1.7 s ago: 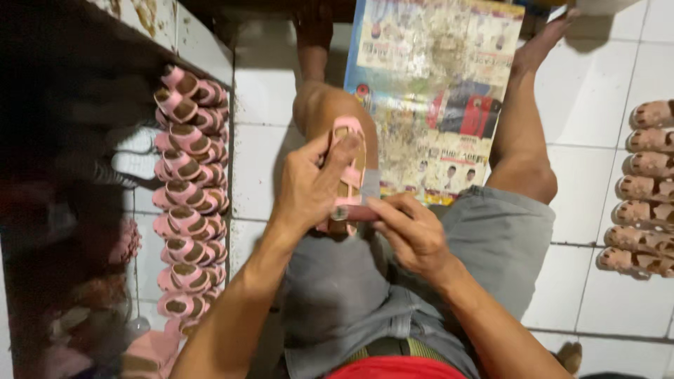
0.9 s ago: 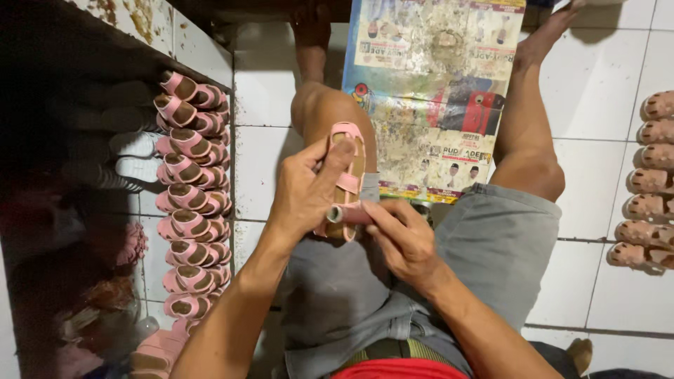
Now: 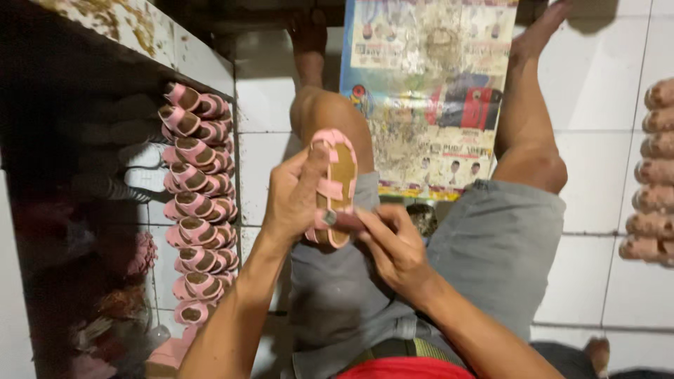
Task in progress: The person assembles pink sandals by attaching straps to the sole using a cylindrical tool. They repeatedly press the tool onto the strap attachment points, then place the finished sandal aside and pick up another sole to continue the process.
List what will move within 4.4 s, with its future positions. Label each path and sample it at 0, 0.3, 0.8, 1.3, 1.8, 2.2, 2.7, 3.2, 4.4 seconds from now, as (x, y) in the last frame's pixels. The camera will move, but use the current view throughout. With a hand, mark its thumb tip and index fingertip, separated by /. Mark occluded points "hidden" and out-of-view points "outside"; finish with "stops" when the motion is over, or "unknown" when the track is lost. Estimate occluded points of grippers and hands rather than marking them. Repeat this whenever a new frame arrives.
pink strapped sandal: (333, 187) (341, 190) (345, 188) (340, 185) (337, 192) (332, 199) (341, 197) (345, 201) (352, 173)
maroon and white cylindrical tool: (353, 222) (381, 194) (395, 183) (355, 190) (346, 190) (419, 169) (399, 176) (383, 191) (400, 173)
left hand: (321, 150)/(342, 160) (331, 147)/(352, 160) (342, 145)/(360, 161) (318, 142)/(349, 162) (312, 148)/(346, 159) (357, 203)/(344, 150) (359, 209)/(361, 166) (362, 212)/(366, 170) (371, 204)/(371, 140)
right hand: (361, 234)/(356, 209) (396, 213)/(391, 185) (403, 201)/(401, 173) (372, 202)/(367, 178) (370, 207)/(367, 183) (424, 187)/(420, 161) (404, 184)/(399, 159) (397, 201)/(393, 176) (406, 185)/(404, 159)

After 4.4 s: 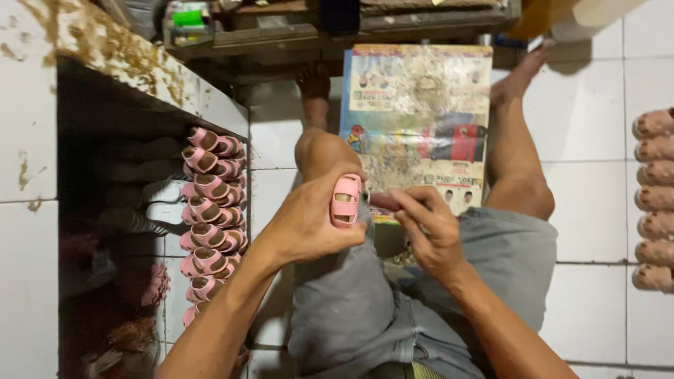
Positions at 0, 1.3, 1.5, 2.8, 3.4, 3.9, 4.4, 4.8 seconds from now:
pink strapped sandal: (345, 202) (332, 211) (350, 210) (355, 225) (348, 214) (346, 210) (404, 239) (362, 231)
maroon and white cylindrical tool: (390, 202) (394, 216) (359, 232) (378, 228) (397, 214) (358, 230) (405, 183) (436, 195)
left hand: (364, 229)/(362, 173) (358, 233)/(348, 177) (373, 238)/(365, 179) (369, 246)/(371, 190) (366, 229)/(362, 176) (363, 238)/(358, 182) (440, 247)/(426, 214) (348, 203)/(363, 198)
right hand: (396, 213)/(392, 190) (396, 222)/(391, 201) (379, 240)/(375, 217) (392, 240)/(387, 216) (397, 227)/(394, 204) (381, 230)/(377, 209) (408, 210)/(407, 192) (438, 211)/(436, 188)

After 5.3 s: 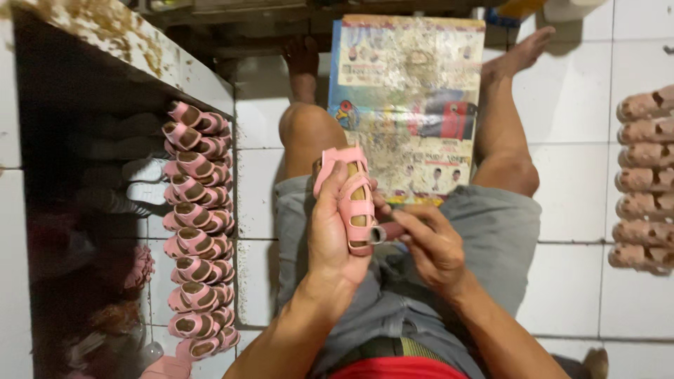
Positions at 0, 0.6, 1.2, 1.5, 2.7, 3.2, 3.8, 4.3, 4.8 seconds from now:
pink strapped sandal: (349, 200) (350, 199) (357, 197) (320, 185) (316, 173) (317, 177) (319, 177) (315, 185) (319, 185)
maroon and white cylindrical tool: (394, 230) (413, 220) (380, 248) (423, 200) (320, 213) (354, 179) (324, 191) (338, 192) (351, 172)
left hand: (333, 167)/(353, 165) (336, 166)/(356, 163) (341, 168)/(365, 163) (295, 158)/(310, 136) (299, 146)/(292, 128) (306, 150)/(296, 128) (310, 150)/(300, 127) (296, 153)/(299, 133) (316, 159)/(301, 135)
right hand: (402, 230)/(396, 211) (421, 229)/(416, 210) (398, 242)/(393, 225) (426, 214)/(425, 191) (344, 216)/(337, 197) (370, 191)/(361, 168) (352, 202)/(345, 180) (351, 198)/(344, 179) (365, 181)/(358, 156)

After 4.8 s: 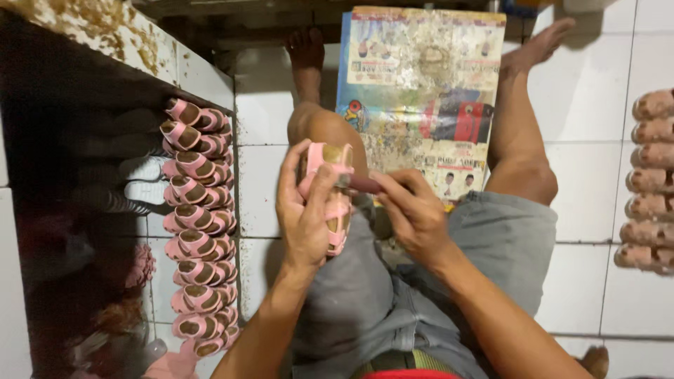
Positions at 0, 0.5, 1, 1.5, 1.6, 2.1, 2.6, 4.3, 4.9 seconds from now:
pink strapped sandal: (331, 198) (334, 197) (340, 201) (335, 206) (328, 206) (326, 207) (400, 230) hidden hidden
maroon and white cylindrical tool: (365, 184) (391, 176) (357, 182) (357, 183) (361, 186) (379, 199) (490, 268) (464, 173) (460, 170)
left hand: (328, 172)/(311, 143) (332, 178)/(315, 147) (341, 178)/(323, 147) (322, 172)/(317, 146) (314, 172)/(313, 144) (311, 176)/(313, 148) (313, 184)/(405, 165) unknown
right hand: (379, 193)/(373, 168) (396, 189)/(391, 165) (379, 195)/(378, 172) (368, 194)/(364, 173) (373, 194)/(367, 172) (397, 213)/(393, 189) (414, 268)/(434, 216) (459, 187)/(448, 180) (464, 184)/(454, 181)

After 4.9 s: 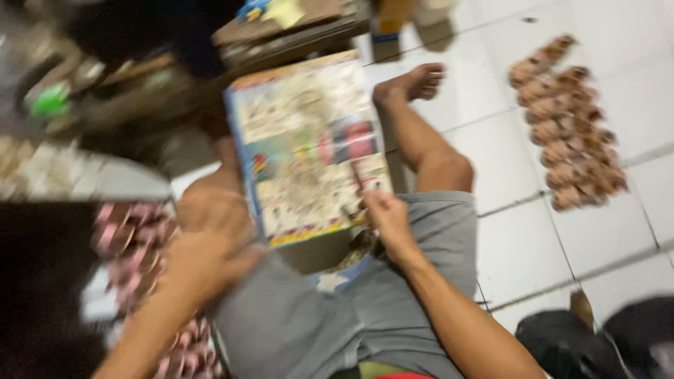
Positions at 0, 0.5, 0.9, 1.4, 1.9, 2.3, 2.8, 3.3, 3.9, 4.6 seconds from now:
maroon and white cylindrical tool: (360, 185) (320, 194) (277, 198) (292, 208) (281, 195) (261, 201) (250, 202) (353, 176) (320, 183) (307, 162)
small poster-covered folding table: (310, 149) (310, 149) (308, 146) (309, 149) (315, 154) (370, 143) (347, 149) (367, 148) (403, 162) (390, 172)
left hand: (265, 257)/(251, 219) (330, 191)/(339, 200) (292, 180)/(298, 180) (306, 199)/(312, 194) (292, 178)/(300, 176) (259, 172)/(275, 172) (252, 173)/(270, 173) (345, 181)/(341, 168) (345, 178)/(346, 165) (322, 151)/(315, 154)
right hand: (367, 195)/(361, 196) (334, 220)/(337, 187) (360, 146)/(380, 138) (356, 127)/(354, 142) (362, 115)/(354, 129) (396, 127)/(403, 133) (362, 135)/(369, 119) (387, 117)/(392, 115) (467, 129)/(461, 141) (447, 146)/(440, 155)

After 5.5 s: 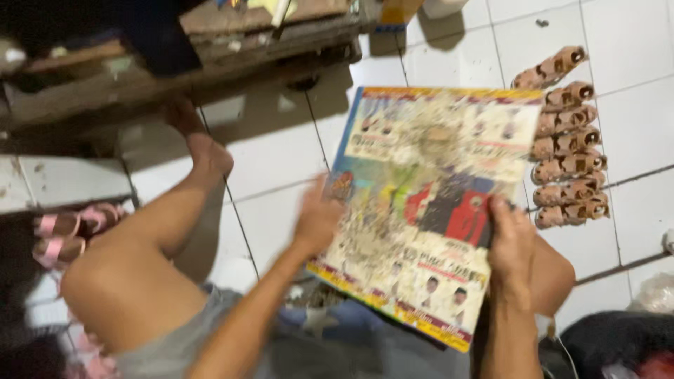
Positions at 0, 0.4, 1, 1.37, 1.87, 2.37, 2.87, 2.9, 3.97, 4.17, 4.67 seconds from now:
small poster-covered folding table: (423, 202) (419, 213) (535, 197) outside outside (557, 316) (586, 322) stops
left hand: (353, 213)/(341, 188) (386, 190)/(367, 160) (371, 132)/(363, 114) (383, 162)/(385, 158) (270, 145)/(277, 136) (175, 207)/(184, 199) (206, 218)/(205, 217) (214, 205)/(213, 205) outside outside outside
right hand: (499, 199)/(483, 200) (498, 198)/(483, 203) (643, 256)/(613, 243) outside outside (582, 372)/(552, 344) (497, 244)/(517, 219) (499, 238)/(519, 213) outside outside outside

